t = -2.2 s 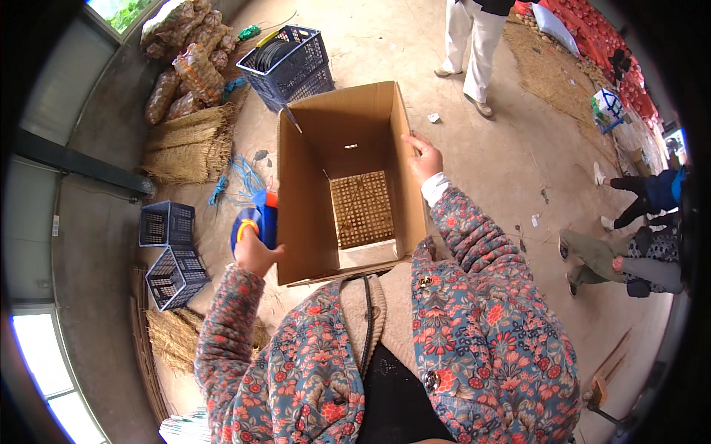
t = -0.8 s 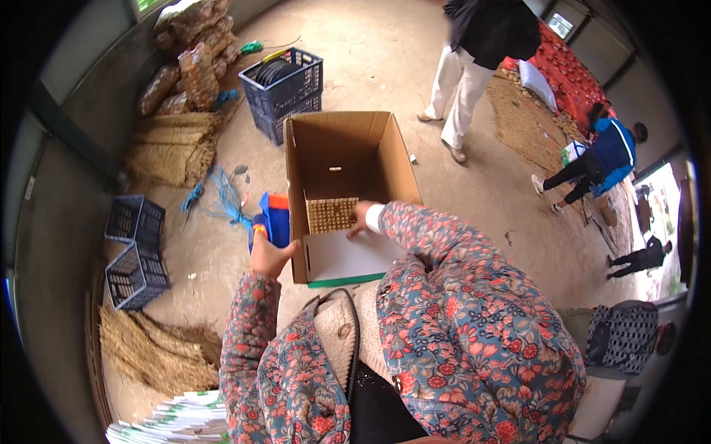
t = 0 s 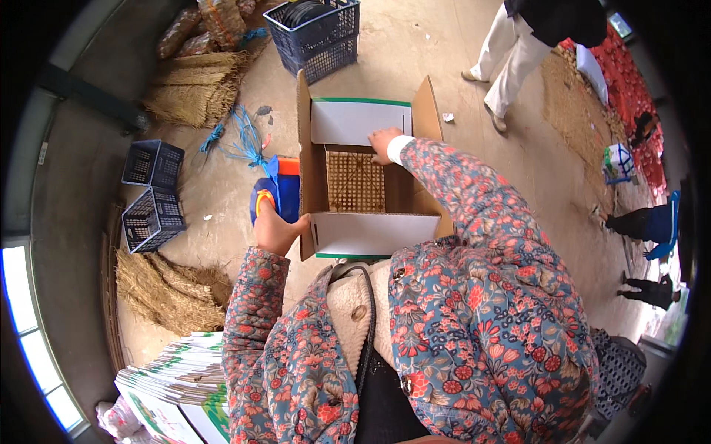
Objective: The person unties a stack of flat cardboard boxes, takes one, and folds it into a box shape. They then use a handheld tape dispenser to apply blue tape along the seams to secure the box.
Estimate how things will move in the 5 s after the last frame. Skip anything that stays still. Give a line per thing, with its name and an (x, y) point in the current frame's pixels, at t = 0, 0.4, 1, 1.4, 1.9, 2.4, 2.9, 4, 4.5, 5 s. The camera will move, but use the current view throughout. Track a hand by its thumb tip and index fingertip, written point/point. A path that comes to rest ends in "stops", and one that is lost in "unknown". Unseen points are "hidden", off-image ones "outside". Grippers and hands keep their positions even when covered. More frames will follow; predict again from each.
white and green cardboard box: (364, 178) (371, 174) (382, 175) (385, 174) (374, 167) (371, 169) (363, 175) (377, 177) (361, 189) (345, 195)
blue and orange tape dispenser: (277, 191) (275, 192) (313, 197) (330, 190) (331, 192) (328, 192) (324, 194) (362, 190) (343, 223) (327, 220)
left hand: (304, 217)/(272, 200) (305, 216)/(271, 205) (345, 215)/(314, 197) (355, 209)/(332, 199) (354, 212)/(335, 197) (349, 214)/(330, 204) (341, 216)/(321, 201) (367, 197)/(358, 200) (339, 237)/(333, 230) (325, 227)/(319, 227)
right hand: (376, 168)/(378, 152) (364, 215)/(354, 180) (356, 215)/(355, 199) (445, 174)/(444, 144) (357, 187)/(366, 155) (367, 146)/(362, 119) (351, 107)/(350, 95) (380, 106)/(378, 100) (365, 113)/(362, 108) (344, 126)/(345, 123)

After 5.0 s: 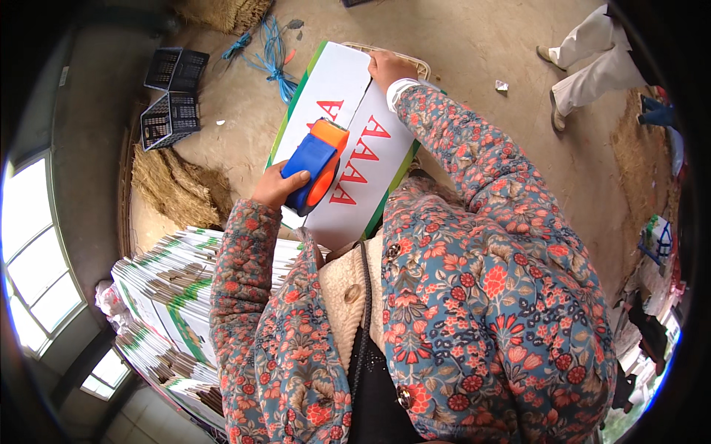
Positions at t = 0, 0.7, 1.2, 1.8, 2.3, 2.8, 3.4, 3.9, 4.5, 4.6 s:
white and green cardboard box: (348, 139) (359, 141) (359, 141) (359, 141) (359, 141) (359, 141) (359, 141) (373, 144) (367, 150) (362, 156)
blue and orange tape dispenser: (315, 164) (315, 187) (320, 185) (332, 157) (341, 124) (347, 129) (346, 145) (336, 146) (332, 154) (333, 156)
left hand: (307, 174)/(308, 167) (311, 209)/(308, 190) (315, 204)/(311, 193) (330, 167)/(324, 167) (343, 126)/(333, 136) (350, 129)/(335, 139) (346, 153)/(339, 156) (335, 157)/(330, 157) (330, 170)/(324, 167) (331, 170)/(327, 167)
right hand: (372, 60)/(375, 57) (340, 132)/(330, 155) (342, 134)/(332, 150) (352, 101)/(359, 105) (389, 56)/(396, 67) (383, 76)/(390, 84) (393, 78)/(396, 91) (388, 85)/(381, 97) (350, 89)/(351, 96) (351, 97)/(353, 103)

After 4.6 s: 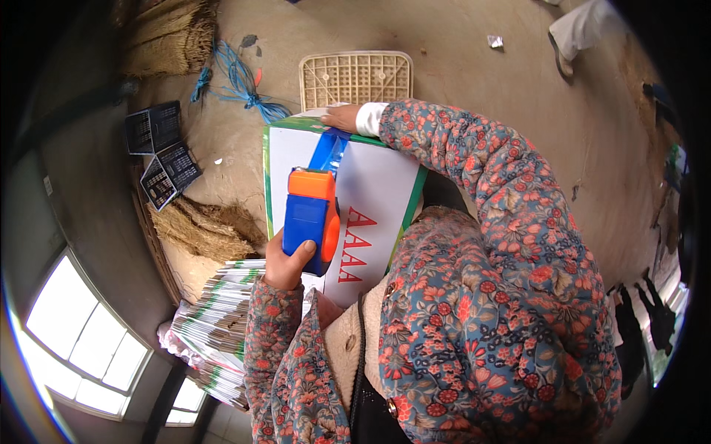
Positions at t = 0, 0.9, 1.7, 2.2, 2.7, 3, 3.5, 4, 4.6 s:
white and green cardboard box: (341, 200) (341, 199) (401, 171) (409, 160) (348, 220) (352, 211) (389, 188) stops
blue and orange tape dispenser: (311, 219) (343, 178) (355, 295) (361, 282) (361, 265) (361, 274) (352, 243) (349, 252) (282, 227)
left hand: (311, 241)/(311, 225) (345, 193)/(342, 193) (356, 315)/(349, 303) (360, 301)/(354, 288) (360, 282)/(356, 271) (360, 286)/(356, 279) (352, 244)/(348, 255) (348, 254)/(342, 264) (278, 243)/(274, 234)
right hand: (315, 126)/(323, 124) (317, 108)/(329, 96) (369, 61)/(379, 50) (376, 56)/(387, 38) (337, 245)/(317, 223) (336, 236)/(315, 211) (325, 238)/(304, 219) (343, 246)/(326, 242) (340, 258)/(340, 254)

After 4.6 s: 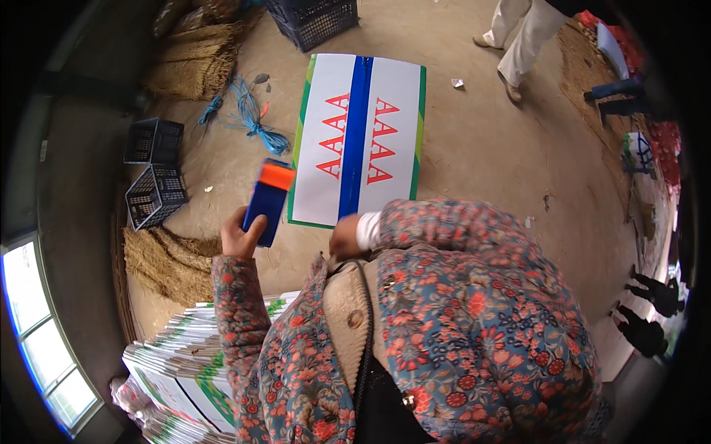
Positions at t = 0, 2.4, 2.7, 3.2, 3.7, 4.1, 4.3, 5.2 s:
white and green cardboard box: (358, 139) (358, 139) (358, 139) (358, 139) (358, 139) (358, 139) (358, 139) (388, 141)
blue and orange tape dispenser: (269, 200) (309, 181) (316, 182) (318, 181) (292, 164) (307, 151) (328, 144) (307, 155)
left hand: (262, 218)/(258, 212) (298, 182)/(294, 177) (305, 183)/(304, 177) (314, 183)/(298, 178) (289, 163)/(285, 169) (291, 161)/(290, 146) (317, 150)/(311, 136) (321, 116)/(301, 111)
right hand: (338, 254)/(337, 252) (392, 189)/(418, 158) (353, 212)/(347, 177) (349, 212)/(338, 182) (358, 169)/(351, 161) (355, 128)/(344, 128) (370, 117)/(362, 122) (455, 101)/(465, 107)

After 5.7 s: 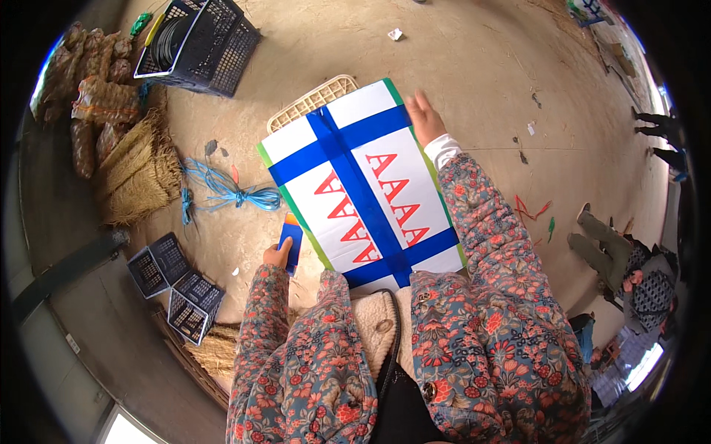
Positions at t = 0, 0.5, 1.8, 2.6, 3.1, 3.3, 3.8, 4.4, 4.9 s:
white and green cardboard box: (361, 186) (373, 178) (430, 187) (423, 164) (379, 165) (375, 162) (377, 167) (375, 160) (415, 157)
blue and orange tape dispenser: (290, 242) (270, 249) (499, 257) (486, 252) (471, 233) (468, 229) (481, 235) (495, 240) (502, 239)
left hand: (290, 239)/(285, 248) (268, 254)/(271, 255) (474, 249)/(488, 224) (383, 227)/(409, 219) (347, 232)/(368, 220) (349, 226)/(370, 220) (361, 231)/(375, 213) (357, 232)/(352, 232) (426, 172)/(411, 168)
right hand: (398, 108)/(404, 103) (370, 156)/(375, 120) (497, 258)/(489, 247) (483, 253)/(476, 242) (467, 234)/(461, 224) (464, 230)/(458, 220) (480, 234)/(473, 227) (495, 237)/(488, 232) (505, 237)/(495, 233)

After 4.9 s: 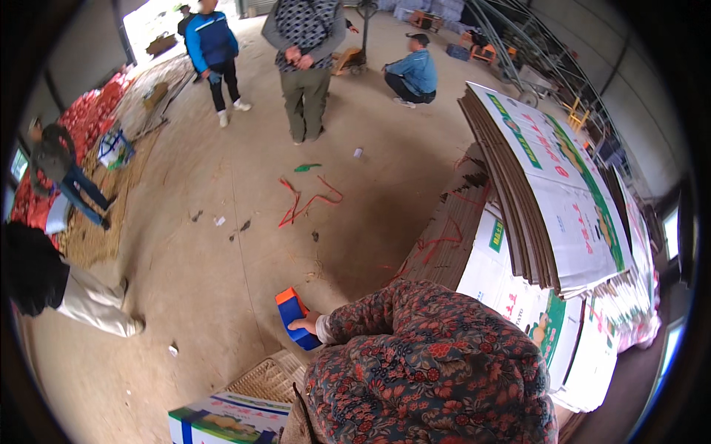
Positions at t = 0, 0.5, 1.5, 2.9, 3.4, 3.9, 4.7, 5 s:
white and green cardboard box: (231, 422) (220, 413) outside (223, 399) stops
blue and orange tape dispenser: (297, 319) (324, 297) (294, 303) (309, 287) stops
left hand: (249, 399)/(253, 403) (244, 393)/(231, 400) (261, 443)/outside (263, 388)/(241, 399) stops
right hand: (289, 325)/(295, 322) (315, 305)/(322, 299) (291, 306)/(289, 308) (303, 293)/(305, 294) stops

